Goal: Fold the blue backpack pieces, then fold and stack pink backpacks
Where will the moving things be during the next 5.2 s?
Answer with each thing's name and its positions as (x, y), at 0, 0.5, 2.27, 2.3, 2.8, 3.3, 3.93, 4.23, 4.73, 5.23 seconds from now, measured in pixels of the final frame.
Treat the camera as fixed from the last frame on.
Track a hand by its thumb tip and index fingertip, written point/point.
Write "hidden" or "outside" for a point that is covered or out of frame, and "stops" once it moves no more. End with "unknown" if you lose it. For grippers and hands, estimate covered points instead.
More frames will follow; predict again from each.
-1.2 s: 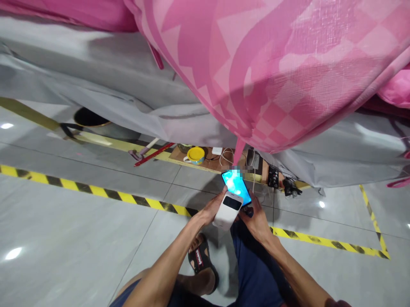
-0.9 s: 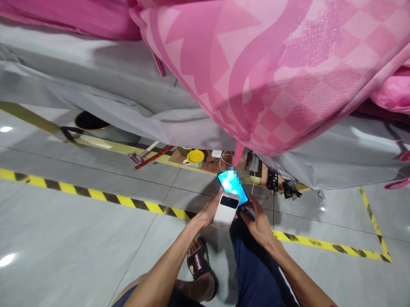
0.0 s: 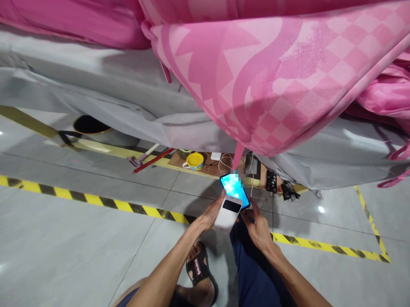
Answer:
white power bank: (228, 213) (227, 214) (223, 202) (227, 204) (236, 213) (246, 217) (249, 215) (249, 215) (249, 204) (242, 196)
black smartphone: (235, 191) (234, 191) (218, 181) (220, 182) (232, 189) (232, 192) (229, 192) (228, 192) (222, 191) (220, 188)
white charging cable: (238, 165) (238, 165) (238, 165) (238, 165) (246, 172) stops
left hand: (226, 188)/(233, 209) (224, 188)/(233, 206) (211, 185)/(222, 194) (213, 186)/(225, 194) (230, 194)/(237, 202) (226, 191)/(227, 206) unknown
right hand: (244, 212)/(246, 199) (243, 212)/(243, 199) (236, 193)/(237, 183) (234, 196)/(236, 184) (228, 204)/(241, 197) (242, 211)/(251, 205) (247, 207)/(256, 202) (247, 206)/(256, 201) (255, 190)/(261, 193) (253, 183)/(252, 188)

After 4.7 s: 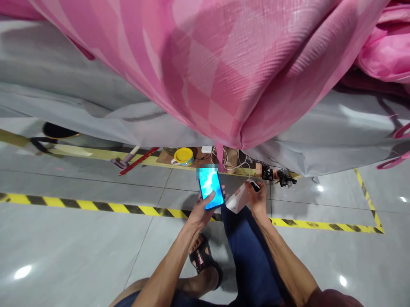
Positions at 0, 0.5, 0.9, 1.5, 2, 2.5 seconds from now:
white power bank: (242, 197) (234, 190) (217, 191) (216, 193) (219, 194) (222, 196)
black smartphone: (211, 188) (209, 184) (192, 184) (195, 186) (197, 188) (198, 189)
left hand: (216, 191)/(217, 184) (227, 200)/(218, 184) (206, 198)/(201, 182) (206, 197)/(201, 183) (210, 197)/(205, 184) (213, 199)/(207, 186)
right hand: (247, 182)/(254, 184) (244, 175)/(244, 181) (251, 185)/(249, 175) (247, 190)/(239, 188) (249, 191)/(241, 192) (248, 191)/(247, 190)

